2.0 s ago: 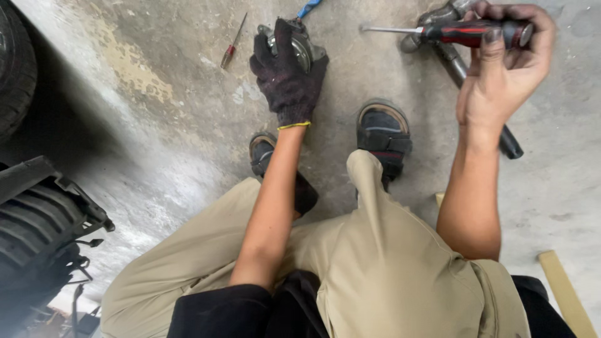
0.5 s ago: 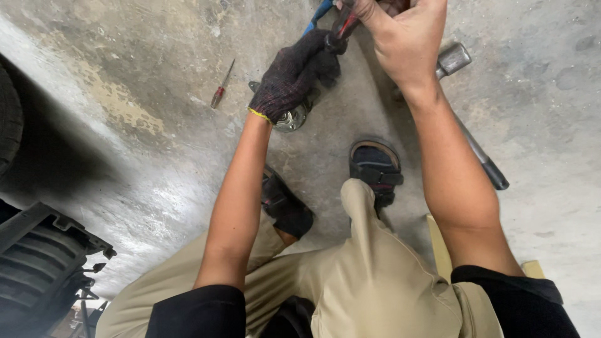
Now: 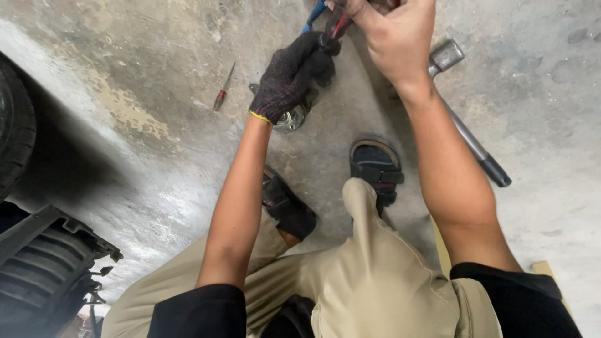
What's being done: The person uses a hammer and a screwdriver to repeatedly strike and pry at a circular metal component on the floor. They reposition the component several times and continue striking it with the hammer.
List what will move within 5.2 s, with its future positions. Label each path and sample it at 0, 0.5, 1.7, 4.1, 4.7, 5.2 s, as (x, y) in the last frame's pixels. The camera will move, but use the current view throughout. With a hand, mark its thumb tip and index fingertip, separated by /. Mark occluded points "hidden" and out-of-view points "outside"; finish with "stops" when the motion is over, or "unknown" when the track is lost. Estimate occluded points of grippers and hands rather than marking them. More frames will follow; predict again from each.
large red and black screwdriver: (334, 33) (189, 45) (228, 40) hidden (256, 29) (256, 24)
ball-peen hammer: (452, 115) (452, 115) (455, 109) (467, 93) (500, 105) (452, 73)
left hand: (321, 52)/(332, 43) (184, 44)/(191, 24) (224, 45)/(236, 36) (241, 11)/(250, 9) (261, 29)/(270, 28) (262, 33)/(257, 14)
right hand: outside (267, 39)/(270, 8) (458, 130)/(477, 114) (466, 101)/(473, 85) (489, 134)/(491, 123) (444, 109)/(448, 101)

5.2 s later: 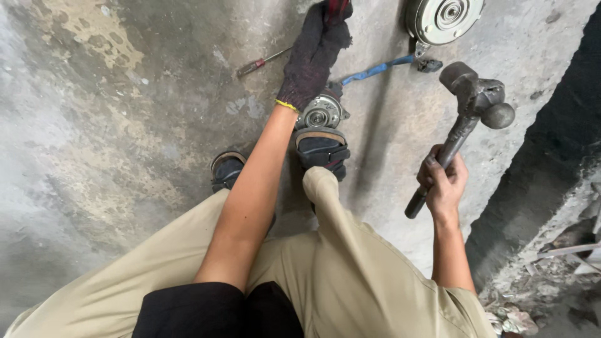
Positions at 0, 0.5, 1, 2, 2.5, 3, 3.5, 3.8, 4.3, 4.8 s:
large red and black screwdriver: (333, 19) (331, 10) (332, 22) (318, 23) (311, 15) (322, 18) (327, 11) (330, 11) stops
ball-peen hammer: (454, 141) (433, 134) (432, 134) (426, 136) (416, 126) (419, 139) stops
left hand: (336, 30)/(337, 11) (334, 26)/(339, 11) (337, 43)/(341, 23) (326, 42)/(331, 20) (318, 34)/(323, 18) (329, 16)/(329, 6) (340, 13)/(339, 10) (342, 14)/(344, 7) (339, 13)/(341, 3) (340, 13)/(342, 11)
right hand: (430, 160)/(432, 156) (413, 148)/(410, 147) (412, 146)/(411, 148) (408, 145)/(406, 146) (402, 145)/(407, 148) (393, 113)/(394, 97) (320, 74)/(322, 63) (322, 75)/(322, 64) (320, 76)/(322, 65) (358, 73)/(359, 58)

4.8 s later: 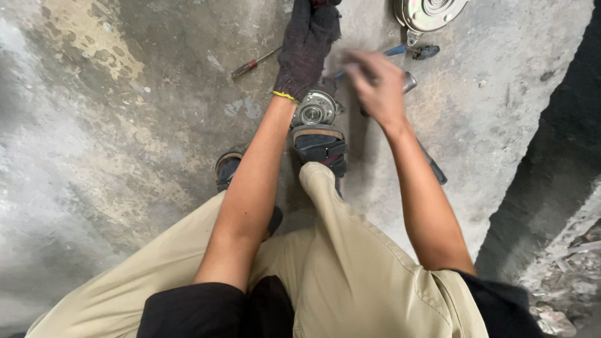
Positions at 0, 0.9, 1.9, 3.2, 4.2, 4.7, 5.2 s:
large red and black screwdriver: (322, 6) (344, 5) (326, 21) (322, 32) (330, 29) (323, 28) (318, 33)
ball-peen hammer: (413, 136) (540, 12) hidden (481, 38) (498, 39) (462, 38) (504, 50)
left hand: (329, 9)/(332, 7) (344, 10)/outside (331, 33)/(332, 19) (325, 45)/(325, 21) (329, 48)/(330, 31) (326, 49)/(330, 34) (317, 51)/(322, 31)
right hand: (352, 67)/(352, 52) (493, 37)/(507, 24) (450, 29)/(456, 13) (471, 67)/(470, 49) (436, 65)/(437, 30) (445, 73)/(453, 46) (460, 70)/(463, 74)

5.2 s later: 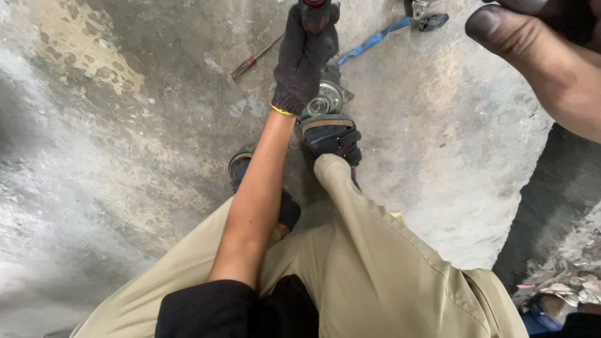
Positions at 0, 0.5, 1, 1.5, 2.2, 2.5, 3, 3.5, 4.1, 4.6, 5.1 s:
large red and black screwdriver: (315, 17) (304, 16) (302, 21) (310, 21) (305, 21) (307, 18) (308, 18) (320, 24) (336, 39) (319, 32) (314, 43)
ball-peen hammer: (531, 5) (495, 18) (481, 22) (483, 23) (483, 26) (484, 27) (478, 26) (479, 43) (490, 39) (483, 55) (435, 60)
left hand: (315, 36)/(319, 14) (311, 38)/(302, 6) (311, 40)/(291, 4) (316, 41)/(296, 5) (315, 36)/(308, 6) (315, 32)/(308, 4) (310, 34)/(306, 6) (326, 36)/(324, 17) (333, 48)/(335, 32) (322, 48)/(323, 25) (320, 57)/(316, 32)
right hand: (478, 36)/(482, 39) (461, 57)/(466, 13) (439, 58)/(447, 15) (448, 60)/(457, 14) (445, 57)/(452, 25) (451, 58)/(458, 21) (442, 60)/(452, 28) (464, 92)/(480, 49) (450, 77)/(464, 32) (463, 97)/(484, 56) (440, 107)/(455, 63)

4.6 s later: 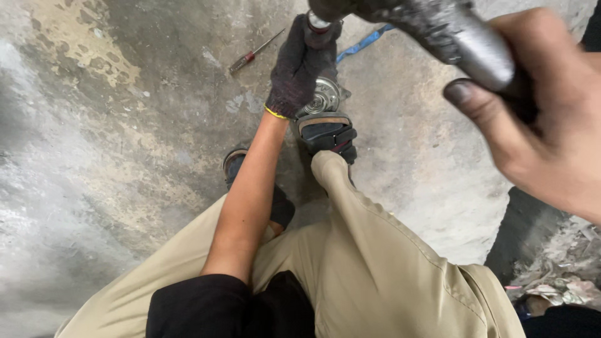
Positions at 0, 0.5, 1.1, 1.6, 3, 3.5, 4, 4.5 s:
large red and black screwdriver: (317, 30) (312, 41) (293, 34) (277, 29) (299, 34) (297, 38) (298, 40) (316, 55)
ball-peen hammer: (479, 52) (432, 56) (421, 80) (461, 83) (442, 89) (445, 88) (447, 90) (437, 92)
left hand: (320, 45)/(322, 23) (318, 56)/(314, 30) (308, 60)/(301, 35) (293, 48)/(290, 24) (311, 54)/(290, 24) (309, 52)/(303, 29) (304, 59)/(291, 27) (320, 56)/(312, 31)
right hand: (459, 93)/(479, 53) (436, 103)/(451, 60) (428, 120)/(446, 85) (447, 114)/(466, 79) (434, 118)/(449, 85) (434, 121)/(447, 87) (434, 117)/(450, 87) (438, 134)/(453, 95)

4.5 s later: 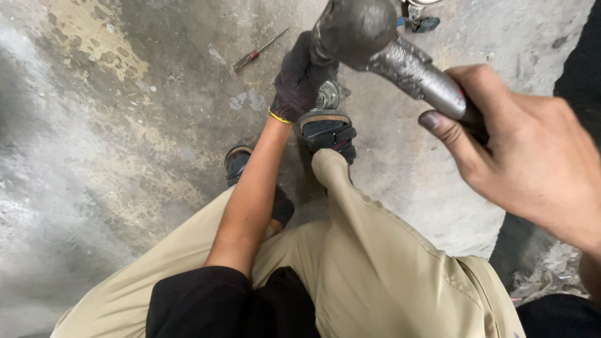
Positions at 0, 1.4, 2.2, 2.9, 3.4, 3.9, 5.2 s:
ball-peen hammer: (437, 89) (418, 120) (421, 115) (461, 141) (442, 119) (436, 127) (441, 125)
round metal motor with blue cable: (323, 95) (323, 95) (323, 95) (323, 95) (323, 95) (323, 95) (331, 111)
left hand: (324, 57)/(317, 33) (327, 87)/(312, 49) (323, 70)/(311, 41) unknown
right hand: (437, 130)/(452, 92) (413, 144)/(429, 104) (410, 133)/(430, 97) (450, 137)/(465, 133) (436, 126)/(453, 117) (425, 136)/(452, 118) (435, 129)/(448, 125)

